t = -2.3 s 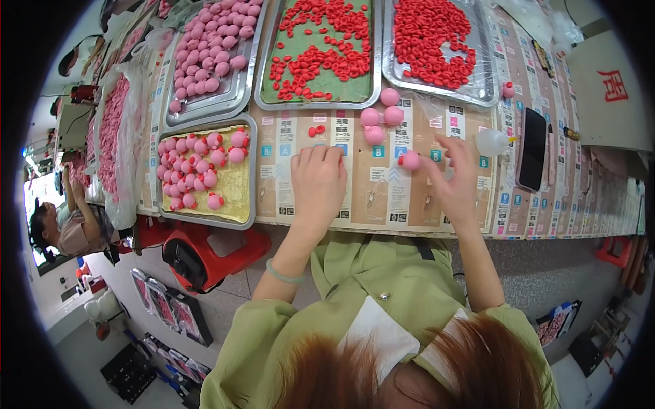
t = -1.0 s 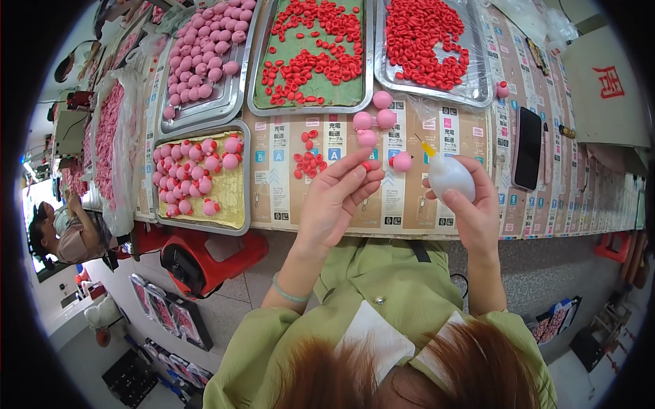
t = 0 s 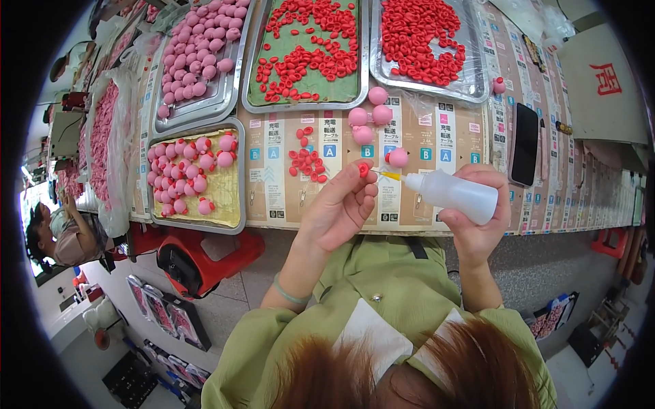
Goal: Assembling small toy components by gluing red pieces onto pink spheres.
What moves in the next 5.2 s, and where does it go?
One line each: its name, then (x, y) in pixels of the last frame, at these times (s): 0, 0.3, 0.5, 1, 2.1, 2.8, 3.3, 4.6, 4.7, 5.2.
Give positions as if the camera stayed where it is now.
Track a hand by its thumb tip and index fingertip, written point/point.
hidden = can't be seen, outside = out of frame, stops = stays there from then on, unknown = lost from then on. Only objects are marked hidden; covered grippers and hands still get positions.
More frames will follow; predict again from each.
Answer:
white glue bottle with yellow nozzle: (457, 195) (444, 197) (440, 196) (441, 198) (473, 133) stops
pink toy sphere with red trim: (397, 157) (397, 157) (397, 157) (397, 157) (397, 157) (401, 177) (401, 183) (396, 184) (394, 186) (390, 231)
small red plastic piece: (363, 170) (366, 170) (367, 170) (364, 169) (340, 165) (380, 174) (386, 180) hidden hidden hidden
left hand: (350, 168)/(365, 163) (352, 167)/(368, 163) (354, 167)/(368, 163) (353, 166)/(367, 160) (331, 171)/(340, 156) (376, 183)/(379, 165) (384, 189)/(387, 168) (379, 172)/(406, 169) (374, 177)/(401, 174) (374, 215)/(403, 210)
right hand: (437, 214)/(468, 179) (421, 215)/(456, 183) (417, 213)/(453, 182) (417, 214)/(452, 184) (461, 159)/(482, 144) (414, 185)/(404, 156) (402, 201)/(404, 159) (402, 183)/(396, 151) (397, 187)/(392, 153) (390, 222)/(388, 193)

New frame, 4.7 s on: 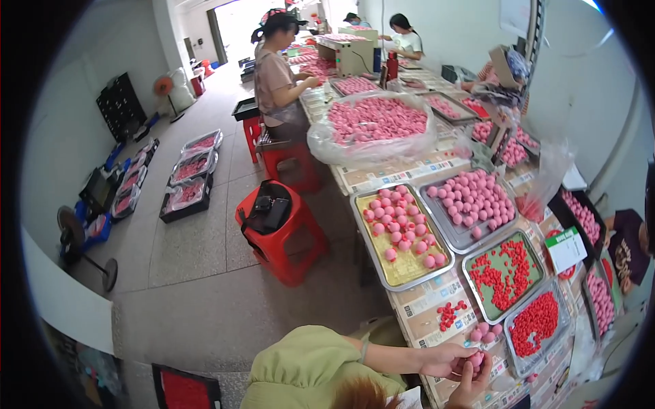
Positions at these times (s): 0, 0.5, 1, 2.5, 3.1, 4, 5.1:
white glue bottle with yellow nozzle: (505, 381) (505, 381) (505, 381) (505, 381) (496, 381) (499, 368) (497, 363)
pink toy sphere with red trim: (476, 360) (463, 371) (450, 380) (413, 264) stops
left hand: (477, 349)/(482, 359) (464, 359)/(471, 371) (451, 366)/(457, 377) (468, 288)/(470, 284) (492, 310)/(494, 310) (471, 331)/(476, 332) (471, 331)/(475, 334)
right hand: (469, 364)/(483, 351) (459, 370)/(475, 359) (444, 381)/(461, 371) (496, 389)/(513, 397) (497, 379)/(507, 375) (481, 371)/(506, 371) (478, 366)/(501, 366)

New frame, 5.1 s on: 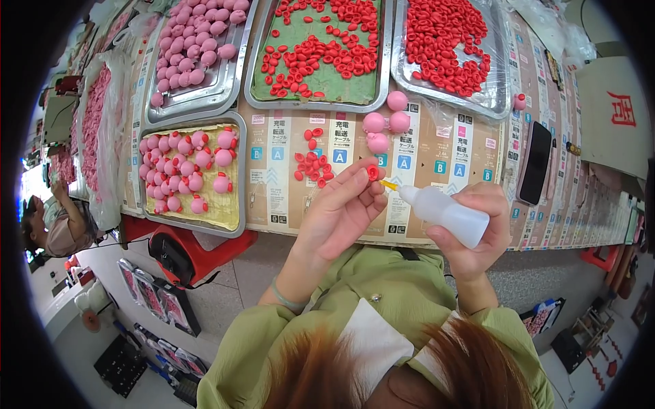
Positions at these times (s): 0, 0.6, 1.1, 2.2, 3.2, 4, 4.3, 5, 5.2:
white glue bottle with yellow nozzle: (448, 214) (501, 169) (500, 142) stops
pink toy sphere: (399, 122) (399, 122) (399, 122) (414, 175) (421, 187) (406, 187) (415, 170) (417, 189) (418, 194)
small red plastic piece: (372, 173) (354, 167) (354, 162) (394, 173) (406, 189) (413, 201) (421, 172) (415, 177) (415, 181)
left hand: (357, 174)/(371, 160) (344, 170)/(355, 153) (344, 169)/(352, 150) (393, 183)/(391, 164) (398, 176)/(429, 181) (419, 207)/(410, 163) (373, 165)/(359, 139) (413, 209)/(413, 169) (417, 212)/(414, 173)
right hand: (422, 230)/(462, 199) (492, 176)/(510, 166) (459, 153)/(468, 136) (412, 193)/(416, 161) (416, 201)/(424, 173) (408, 204)/(417, 173) (414, 185)/(422, 161) (427, 190)/(411, 173) (429, 192)/(411, 180)

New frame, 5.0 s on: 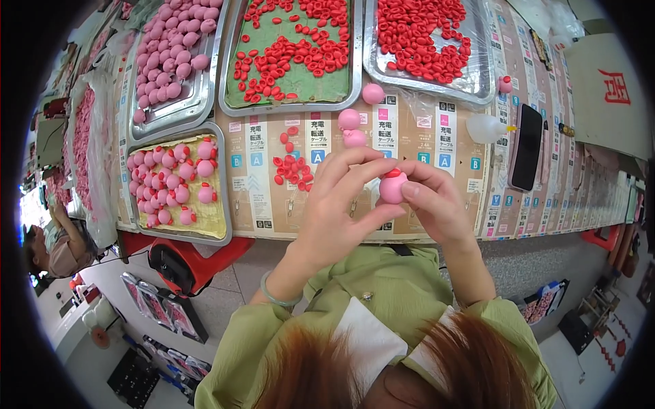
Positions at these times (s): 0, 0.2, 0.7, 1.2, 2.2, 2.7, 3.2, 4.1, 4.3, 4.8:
pink toy sphere: (393, 187) (394, 193) (398, 161) (409, 158) (416, 161) (419, 161) (413, 157) (415, 161) (415, 162) (419, 168)
small red plastic piece: (393, 174) (393, 178) (377, 134) (356, 110) (362, 113) (365, 115) (386, 151) (393, 160) (396, 160) (404, 171)
left hand: (393, 207)/(388, 166) (397, 210)/(388, 171) (348, 168)/(340, 137) (358, 129)/(350, 113) (357, 113)/(358, 105) (364, 124)/(368, 109) (386, 162)/(385, 145) (394, 171)/(394, 153) (394, 170)/(395, 155) (395, 180)/(400, 164)
right hand: (405, 187)/(388, 170) (408, 189)/(388, 177) (391, 170)/(397, 148) (404, 167)/(410, 146) (405, 173)/(411, 150) (409, 173)/(415, 149) (405, 169)/(414, 146) (405, 174)/(414, 148) (405, 177)/(412, 149) (411, 182)/(412, 154)

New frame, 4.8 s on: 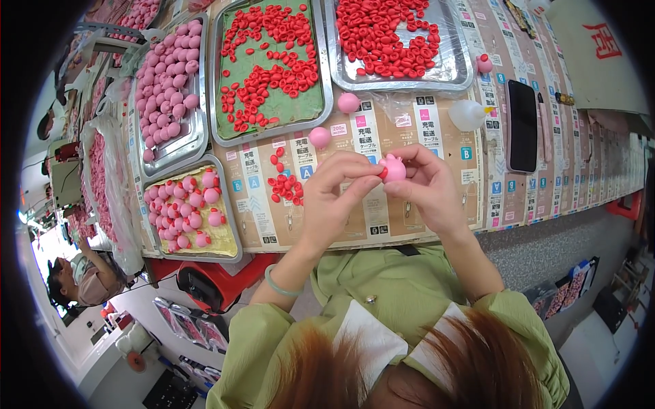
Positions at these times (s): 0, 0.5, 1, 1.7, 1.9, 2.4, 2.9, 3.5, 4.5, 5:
white glue bottle with yellow nozzle: (468, 115) (468, 115) (468, 115) (468, 115) (468, 115) (468, 115) (468, 115) (468, 115) (423, 194) (420, 194)
pink toy sphere: (393, 170) (395, 197) (393, 193) (387, 187) (378, 188) (382, 201) (385, 171) (387, 159) stops
small red plastic piece: (383, 174) (382, 205) (394, 211) (406, 190) (395, 189) (402, 201) (399, 169) (396, 154) stops
small red plastic piece: hidden hidden hidden hidden hidden hidden hidden (273, 153) (347, 169) (348, 170)
left hand: (374, 185)/(375, 168) (376, 199)/(396, 173) (399, 213)/(386, 174) (381, 201)/(379, 169) (374, 197)/(378, 169) (379, 209)/(379, 181) (348, 181)/(344, 159) (278, 158)/(276, 148) (329, 171)/(343, 155) (330, 172)/(344, 156)
right hand: (388, 185)/(388, 157) (385, 208)/(397, 187) (385, 206)/(404, 186) (390, 212)/(389, 163) (396, 210)/(396, 168) (403, 214)/(402, 192) (386, 189)/(387, 156) (462, 141)/(499, 122) (403, 217)/(436, 178) (401, 214)/(430, 178)

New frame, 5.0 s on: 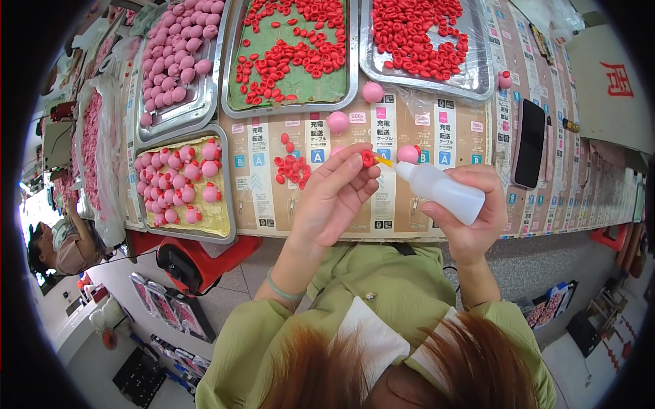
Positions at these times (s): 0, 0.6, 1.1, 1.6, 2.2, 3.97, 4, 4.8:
white glue bottle with yellow nozzle: (445, 191) (443, 190) (477, 131) stops
pink toy sphere: (407, 154) (407, 154) (407, 154) (408, 150) (400, 173) (225, 174) (222, 176) (213, 186)
small red plastic piece: (417, 150) (417, 150) (417, 150) (414, 156) (410, 164) (227, 165) (224, 167) hidden
small red plastic piece: (367, 158) (361, 154) (343, 153) (356, 161) (379, 172) hidden hidden hidden
left hand: (349, 158)/(364, 144) (346, 156)/(357, 140) (332, 158)/(341, 138) (345, 169)/(353, 149) (375, 182)/(375, 162) (232, 180)/(211, 170) (229, 182)/(210, 172) (275, 81)/(266, 79)
right hand: (420, 209)/(455, 177) (421, 206)/(454, 176) (476, 140)/(501, 128) (414, 161)/(407, 140) (401, 189)/(406, 154) (388, 198)/(395, 154) (391, 196)/(398, 154) (470, 134)/(492, 114)

